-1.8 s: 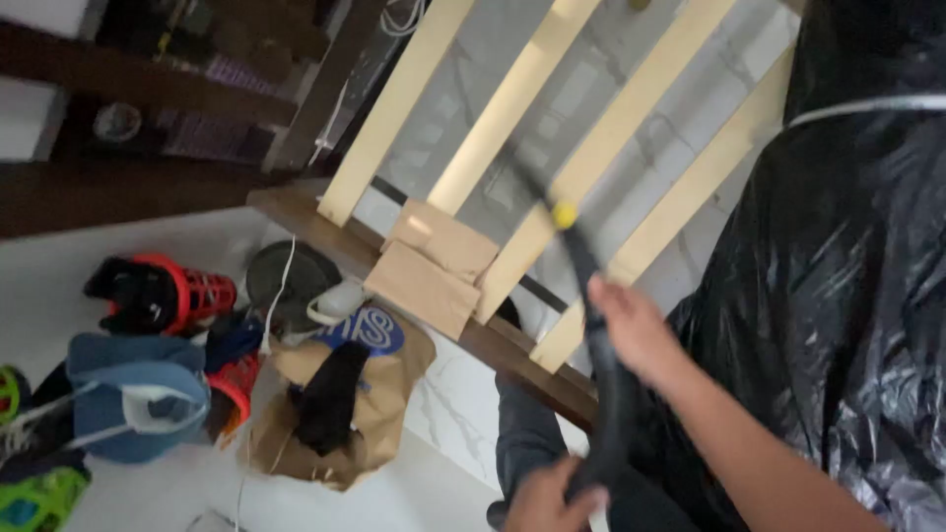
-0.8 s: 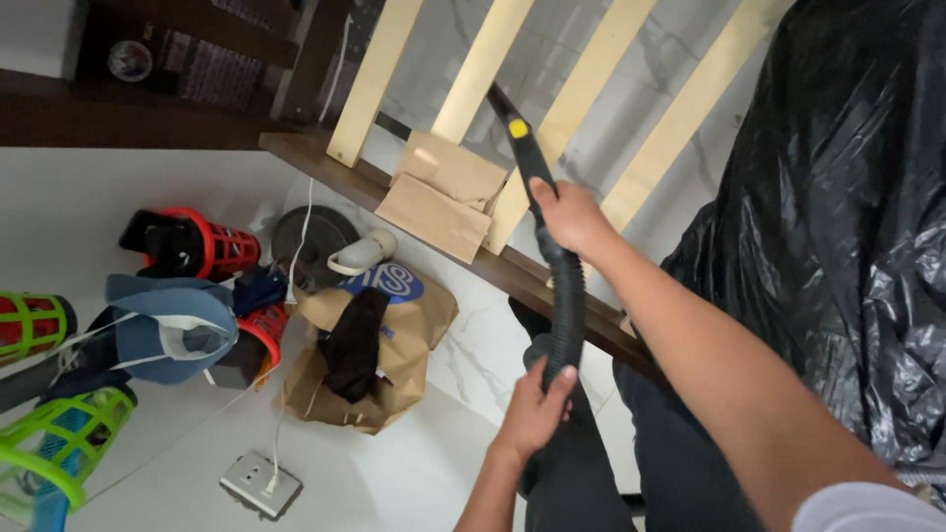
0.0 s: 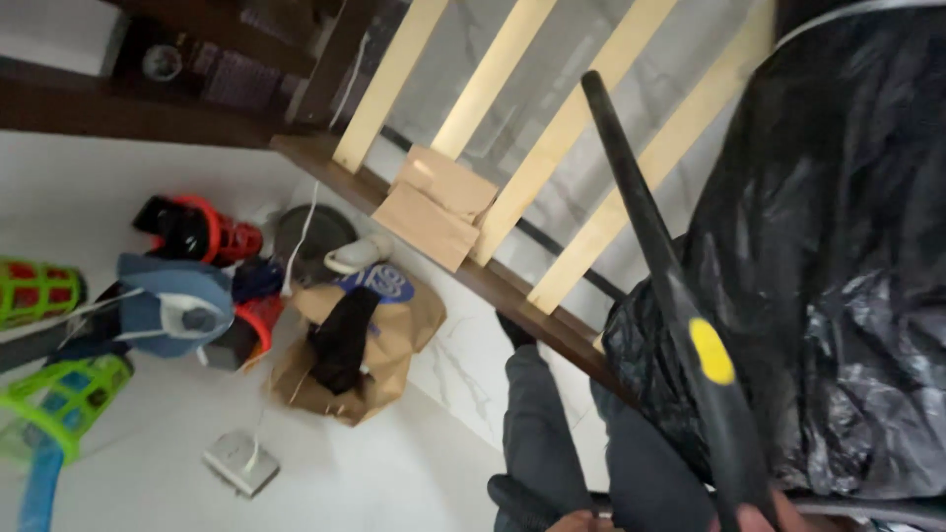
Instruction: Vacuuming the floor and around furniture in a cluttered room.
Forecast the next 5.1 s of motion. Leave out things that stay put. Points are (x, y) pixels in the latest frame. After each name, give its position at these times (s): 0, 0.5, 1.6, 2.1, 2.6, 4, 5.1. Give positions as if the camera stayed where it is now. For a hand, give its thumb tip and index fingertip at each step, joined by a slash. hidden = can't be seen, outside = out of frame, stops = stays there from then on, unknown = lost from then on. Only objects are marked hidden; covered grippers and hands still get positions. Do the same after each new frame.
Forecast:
black vacuum wand with yellow button and hose: (708, 352) (697, 365) outside (512, 430) (502, 359) (453, 529) (356, 463)
flat folded piece of brown paper: (435, 207) (435, 207) (392, 435) (465, 509) (446, 504) outside outside
left hand: (600, 518)/(617, 517) (502, 320)/(472, 309) (386, 459)/(390, 450) outside/(454, 528) (459, 528)/(461, 522) outside outside
right hand: (755, 480)/(735, 460) (749, 479)/(713, 475) outside (519, 509)/(515, 506) (491, 405)/(505, 405) outside (391, 485)/(402, 459)

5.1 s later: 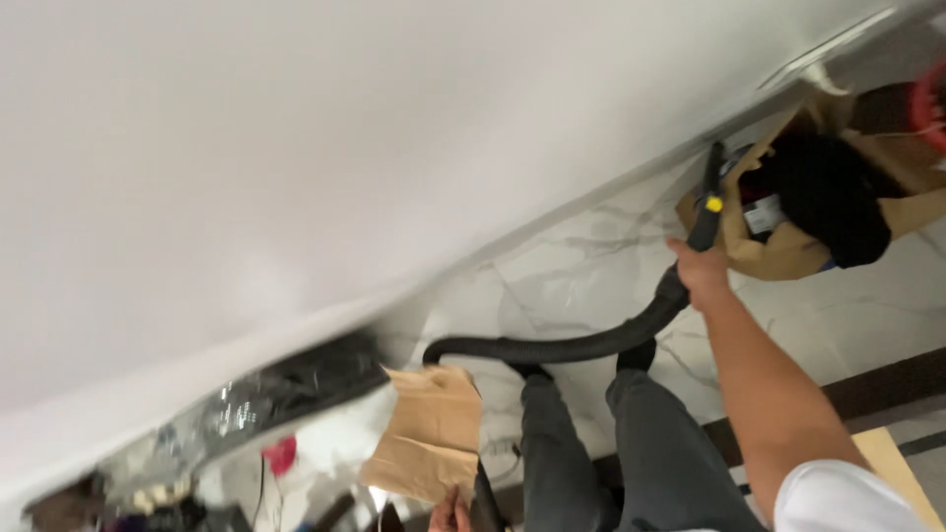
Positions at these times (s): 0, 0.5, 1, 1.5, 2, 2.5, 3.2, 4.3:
black vacuum wand with yellow button and hose: (712, 205) (568, 305) (457, 331) (367, 355) (385, 331) (515, 306) (462, 299) (486, 331)
flat folded piece of brown paper: (427, 434) outside (472, 529) (443, 508) (449, 499) (484, 492) (498, 411) (490, 464)
left hand: (458, 493)/(454, 479) outside outside outside outside/(476, 531) (509, 507)/(515, 502) (525, 403)/(531, 400) (506, 466)/(516, 461)
right hand: (670, 240)/(680, 252) (560, 349)/(567, 358) (485, 362)/(499, 357) (400, 369)/(405, 349) (414, 342)/(420, 322) (555, 322)/(556, 294) (500, 310)/(506, 295) (518, 345)/(514, 316)

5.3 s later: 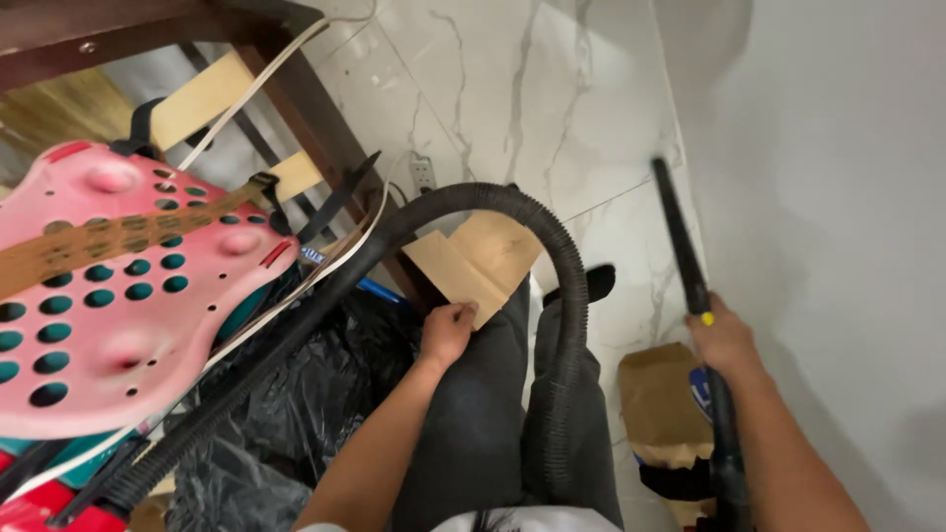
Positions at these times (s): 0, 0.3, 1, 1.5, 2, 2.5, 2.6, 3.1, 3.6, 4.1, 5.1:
black vacuum wand with yellow button and hose: (704, 316) (702, 291) (613, 338) (704, 330) (666, 316) (594, 329) (603, 323) (727, 278) (678, 283) (701, 322) (556, 305)
flat folded piece of brown paper: (476, 263) (481, 259) (477, 269) (458, 253) (467, 251) (465, 251) (468, 254) (466, 249) (494, 283) (525, 342) (484, 336)
left hand: (474, 300)/(473, 308) (479, 304)/(478, 315) (478, 305)/(477, 316) (452, 295)/(450, 310) (467, 287)/(466, 304) (468, 289)/(467, 296) (472, 288)/(469, 297) (452, 296)/(449, 308) (484, 324)/(483, 331) (532, 389)/(533, 392) (490, 382)/(493, 381)
right hand: (683, 314)/(709, 285) (685, 297)/(710, 269) (613, 341)/(610, 319) (693, 333)/(704, 314) (655, 320)/(662, 295) (593, 335)/(589, 308) (597, 332)/(594, 308) (713, 286)/(715, 266) (667, 287)/(667, 256) (690, 328)/(692, 292) (560, 323)/(550, 289)

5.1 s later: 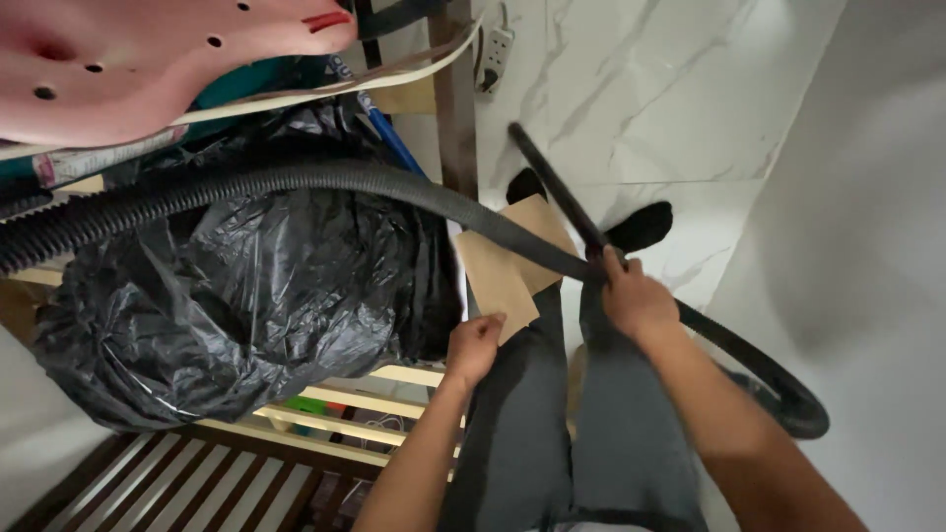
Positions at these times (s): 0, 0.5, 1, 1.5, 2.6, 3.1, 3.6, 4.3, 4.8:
black vacuum wand with yellow button and hose: (610, 266) (597, 257) (633, 235) (632, 159) (746, 281) (748, 324) (754, 268) outside (775, 155)
flat folded piece of brown paper: (513, 266) (505, 265) (507, 265) (546, 290) (508, 179) outside hidden outside hidden
left hand: (501, 317)/(500, 318) (496, 315)/(495, 319) (488, 320)/(493, 321) (529, 340)/(528, 332) (501, 298)/(499, 279) outside unknown
right hand: (607, 287)/(611, 247) (594, 276)/(594, 237) (627, 250)/(634, 208) (627, 177)/(634, 132) (740, 282)/(756, 246) (735, 322)/(766, 295) (719, 276)/(752, 256) outside (750, 157)/(764, 153)

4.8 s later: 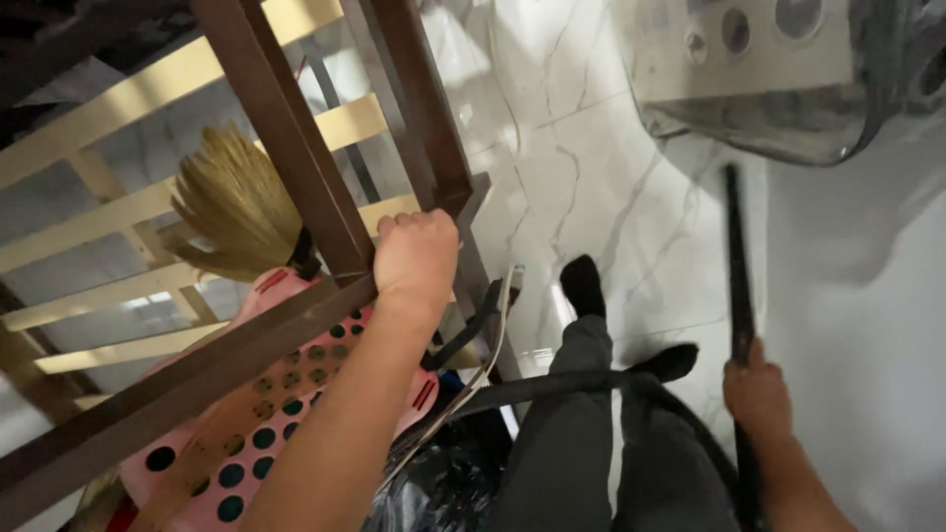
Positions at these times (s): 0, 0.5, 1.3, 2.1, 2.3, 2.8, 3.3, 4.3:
black vacuum wand with yellow button and hose: (743, 362) (760, 351) outside outside outside outside outside outside
left hand: (452, 246)/(431, 233) (526, 238)/(501, 207) (751, 327)/(738, 342) (728, 381)/(719, 400) (722, 400)/(721, 414) (771, 474)/(783, 498) (797, 501)/(799, 525) (753, 415)/(746, 432)
right hand: (725, 368)/(736, 357) (744, 356)/(765, 322) outside outside outside outside outside outside

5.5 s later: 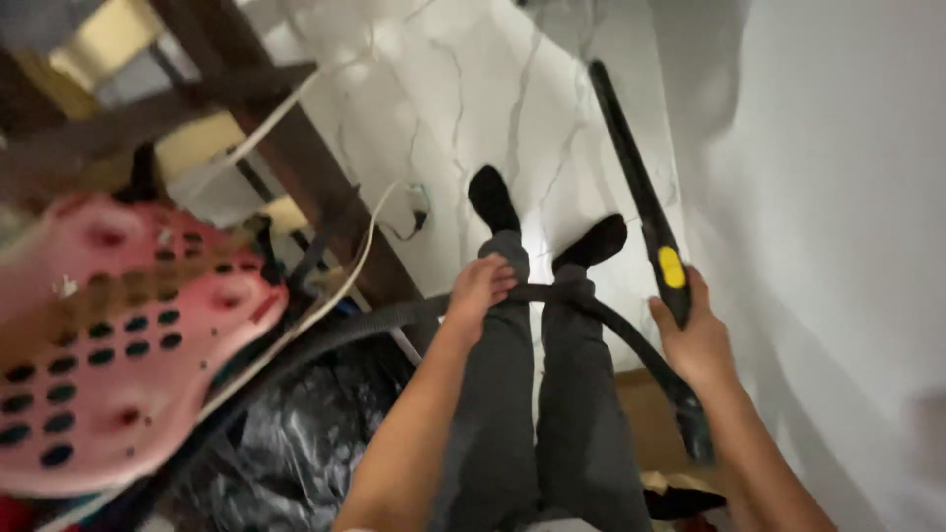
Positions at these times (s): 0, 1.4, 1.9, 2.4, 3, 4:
black vacuum wand with yellow button and hose: (670, 267) (690, 238) (681, 294) (629, 256) (518, 264) (443, 172)
left hand: (495, 257)/(507, 263) (474, 266)/(475, 276) (463, 261)/(466, 267) (447, 255)/(448, 261) (336, 222)/(337, 219) outside
right hand: (651, 303)/(691, 269) (672, 249)/(709, 208) (664, 305)/(694, 261) (612, 270)/(633, 221) (515, 283)/(511, 229) (443, 187)/(430, 138)

